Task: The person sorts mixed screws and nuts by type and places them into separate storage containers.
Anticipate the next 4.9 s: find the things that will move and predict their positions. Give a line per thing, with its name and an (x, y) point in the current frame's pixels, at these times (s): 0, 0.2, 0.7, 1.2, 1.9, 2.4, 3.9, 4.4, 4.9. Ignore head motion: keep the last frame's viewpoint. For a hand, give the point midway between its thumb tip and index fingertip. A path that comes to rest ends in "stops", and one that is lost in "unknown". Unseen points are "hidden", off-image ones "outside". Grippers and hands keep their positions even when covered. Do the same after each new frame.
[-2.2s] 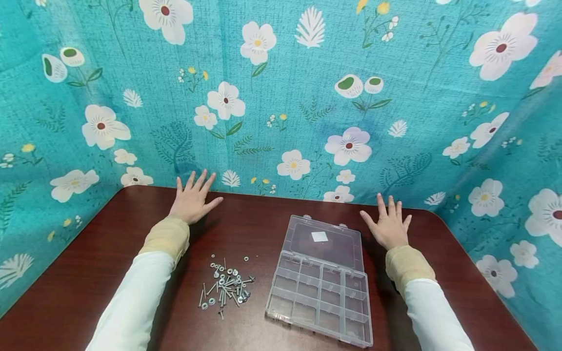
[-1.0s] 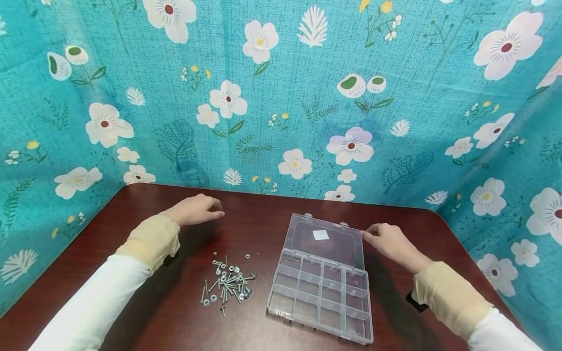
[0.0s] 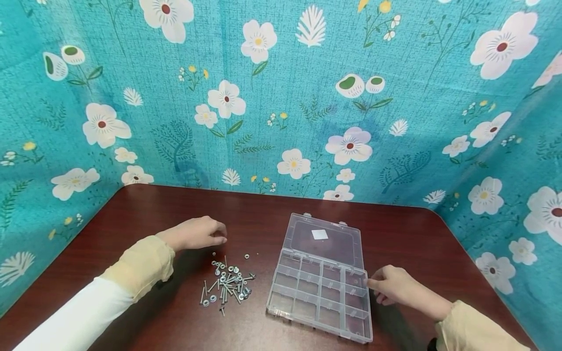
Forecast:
small silver washer: (247, 256) (247, 256) (247, 256) (247, 255) (248, 257) (251, 256) (288, 259) (284, 269) (284, 269)
left hand: (229, 242) (233, 246) (244, 253) (252, 256) (252, 258) (256, 259) (292, 260) (275, 270) (253, 275)
right hand: (373, 284) (374, 289) (372, 301) stops

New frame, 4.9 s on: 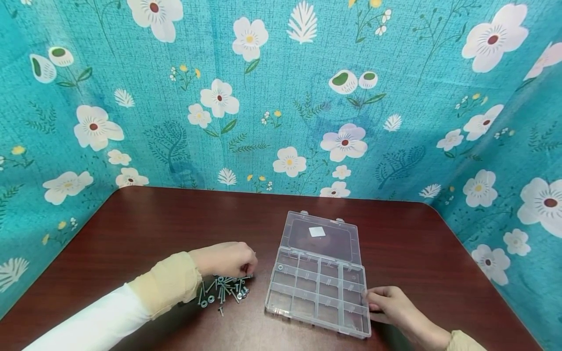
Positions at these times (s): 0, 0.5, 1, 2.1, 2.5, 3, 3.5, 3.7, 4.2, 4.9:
silver hex nut: hidden (237, 271) (241, 273) (276, 251) (282, 256) (281, 260) stops
tiny silver nut: hidden hidden hidden hidden hidden hidden hidden hidden (246, 279) (265, 264)
left hand: (250, 274) (243, 276) (242, 279) (280, 254) (286, 258) (279, 264) (260, 279) (254, 281) (250, 283) (267, 269)

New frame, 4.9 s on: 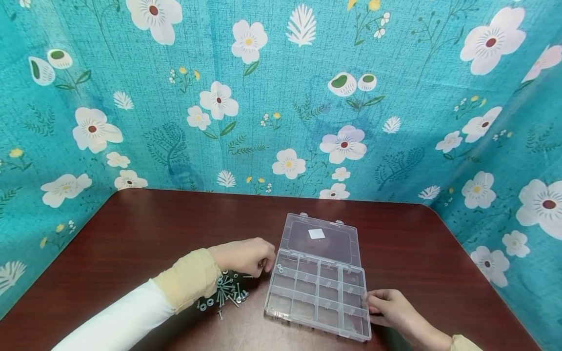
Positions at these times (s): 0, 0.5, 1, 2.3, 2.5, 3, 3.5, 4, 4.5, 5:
tiny silver nut: (264, 266) (282, 258) (291, 267) stops
silver washer: hidden hidden hidden (237, 273) (238, 274) (250, 267) (277, 255) (283, 258) (285, 273) (285, 273)
left hand: (266, 271) (287, 262) (282, 262) (243, 279) (241, 278) (253, 270) (283, 258) (290, 261) (274, 260) (248, 264)

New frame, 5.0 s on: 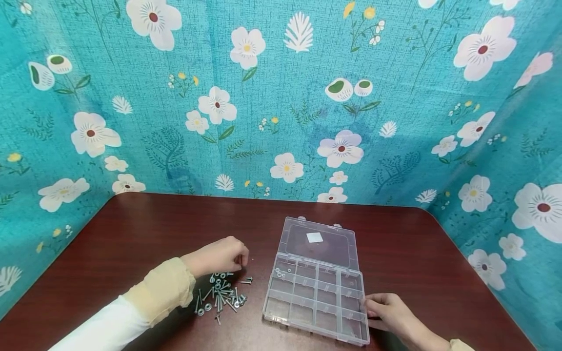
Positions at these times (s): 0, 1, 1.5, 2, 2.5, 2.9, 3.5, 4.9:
large silver hex nut: hidden (224, 272) (233, 269) (262, 258) (283, 259) (285, 270) stops
left hand: (246, 267) (230, 278) (235, 274) (268, 262) (289, 262) (283, 267) (242, 273) (224, 278)

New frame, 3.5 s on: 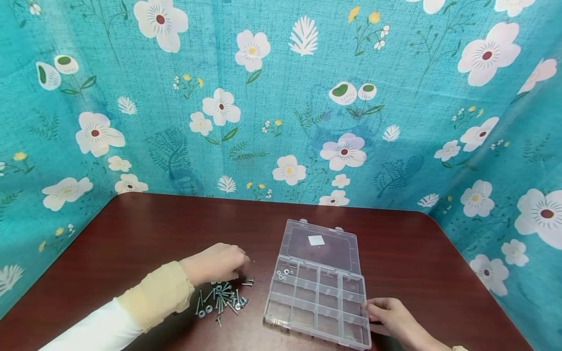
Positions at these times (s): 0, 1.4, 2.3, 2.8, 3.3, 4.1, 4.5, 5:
thin silver washer: hidden hidden (221, 279) (248, 267) (277, 262) (279, 272) stops
left hand: (243, 275) (226, 280) (222, 283) (248, 271) (280, 265) (254, 270) (234, 281) (228, 285)

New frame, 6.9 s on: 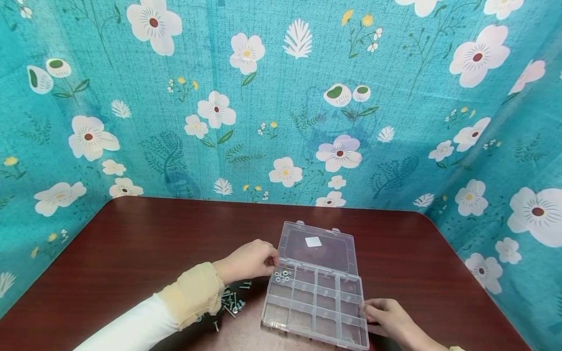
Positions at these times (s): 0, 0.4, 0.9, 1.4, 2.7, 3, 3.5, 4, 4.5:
silver nut: hidden hidden hidden (223, 289) (240, 282) (259, 272) (279, 268) (281, 278) (281, 278)
left hand: (278, 269) (250, 286) (237, 290) (226, 290) (244, 283) (261, 274) (283, 270) (269, 278) (238, 293)

